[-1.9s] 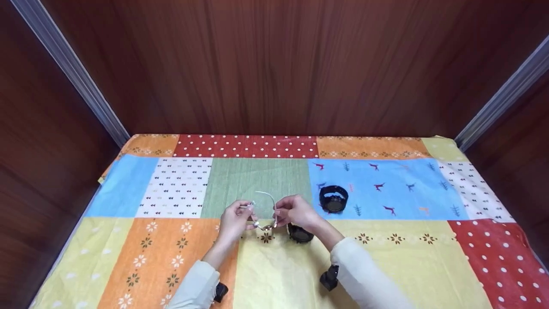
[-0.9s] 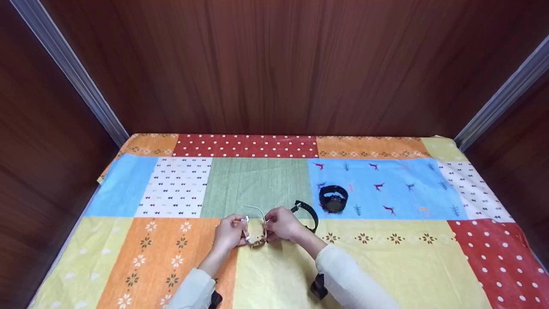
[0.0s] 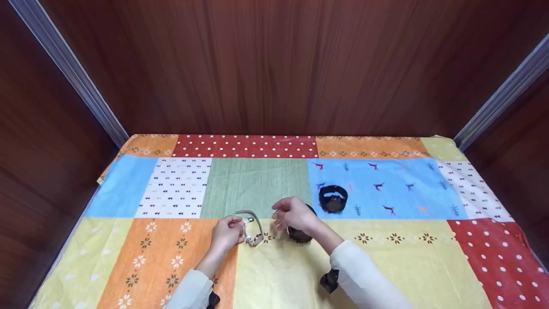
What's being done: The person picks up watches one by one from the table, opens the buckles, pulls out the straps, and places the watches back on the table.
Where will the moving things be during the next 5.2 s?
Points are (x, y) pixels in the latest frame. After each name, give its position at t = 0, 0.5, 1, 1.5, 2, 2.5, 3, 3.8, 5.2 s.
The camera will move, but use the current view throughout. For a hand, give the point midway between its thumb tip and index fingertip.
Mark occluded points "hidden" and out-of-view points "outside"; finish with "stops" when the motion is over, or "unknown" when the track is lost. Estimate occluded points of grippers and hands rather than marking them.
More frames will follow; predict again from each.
left hand: (248, 220) (245, 215) (245, 213) (245, 207) (257, 201) (274, 195) (289, 197) (317, 194) (326, 193)
right hand: (278, 210) (297, 201) (321, 197) (338, 195) (347, 195) (351, 197) stops

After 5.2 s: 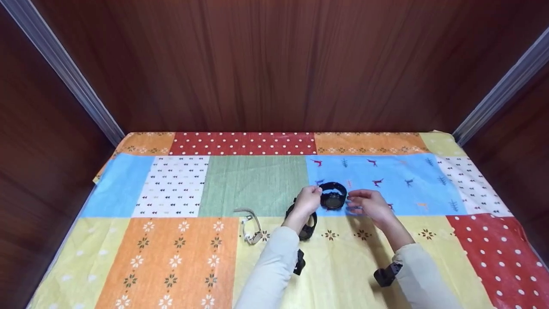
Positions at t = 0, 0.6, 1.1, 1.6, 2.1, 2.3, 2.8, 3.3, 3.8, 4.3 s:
black digital watch: (333, 197) (334, 197) (335, 197) (335, 195) (335, 190) (334, 189) (325, 184) (315, 185) (303, 187) (300, 189)
left hand: (325, 190) (327, 189) (329, 188) (328, 187) (323, 183) (323, 180) (314, 175) (301, 179) (292, 180) (291, 182)
right hand: (353, 193) (350, 194) (352, 196) (354, 194) (355, 189) (352, 186) (346, 181) (336, 182) (325, 184) (321, 183)

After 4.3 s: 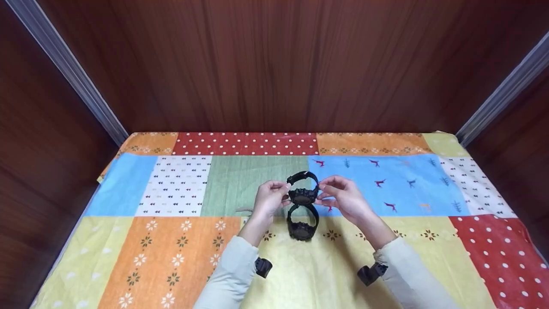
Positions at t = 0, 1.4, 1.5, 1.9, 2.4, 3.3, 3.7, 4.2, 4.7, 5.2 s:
black digital watch: (302, 190) (303, 196) (303, 197) (305, 198) stops
left hand: (293, 182) (297, 189) (298, 189) (301, 190) stops
right hand: (323, 183) (321, 190) (319, 189) (315, 187) (314, 188) (315, 191) stops

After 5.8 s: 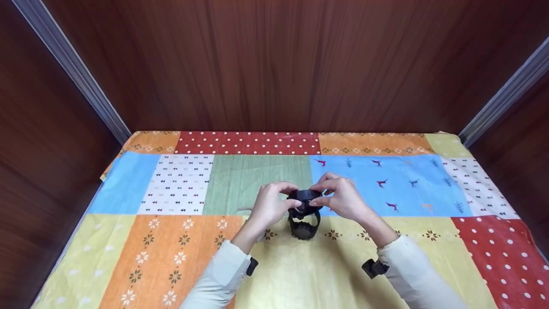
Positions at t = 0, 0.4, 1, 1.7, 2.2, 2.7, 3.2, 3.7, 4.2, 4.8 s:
left hand: (304, 192) (304, 192) (302, 195) (302, 196) (301, 195) (310, 194) (310, 197) (310, 198) (310, 199) (318, 193)
right hand: (313, 194) (314, 191) (319, 190) stops

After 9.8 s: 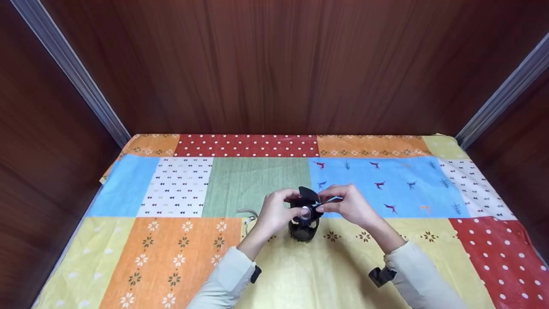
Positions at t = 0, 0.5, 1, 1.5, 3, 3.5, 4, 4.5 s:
left hand: (310, 200) (310, 201) (311, 202) (311, 202) (303, 198) (300, 197) stops

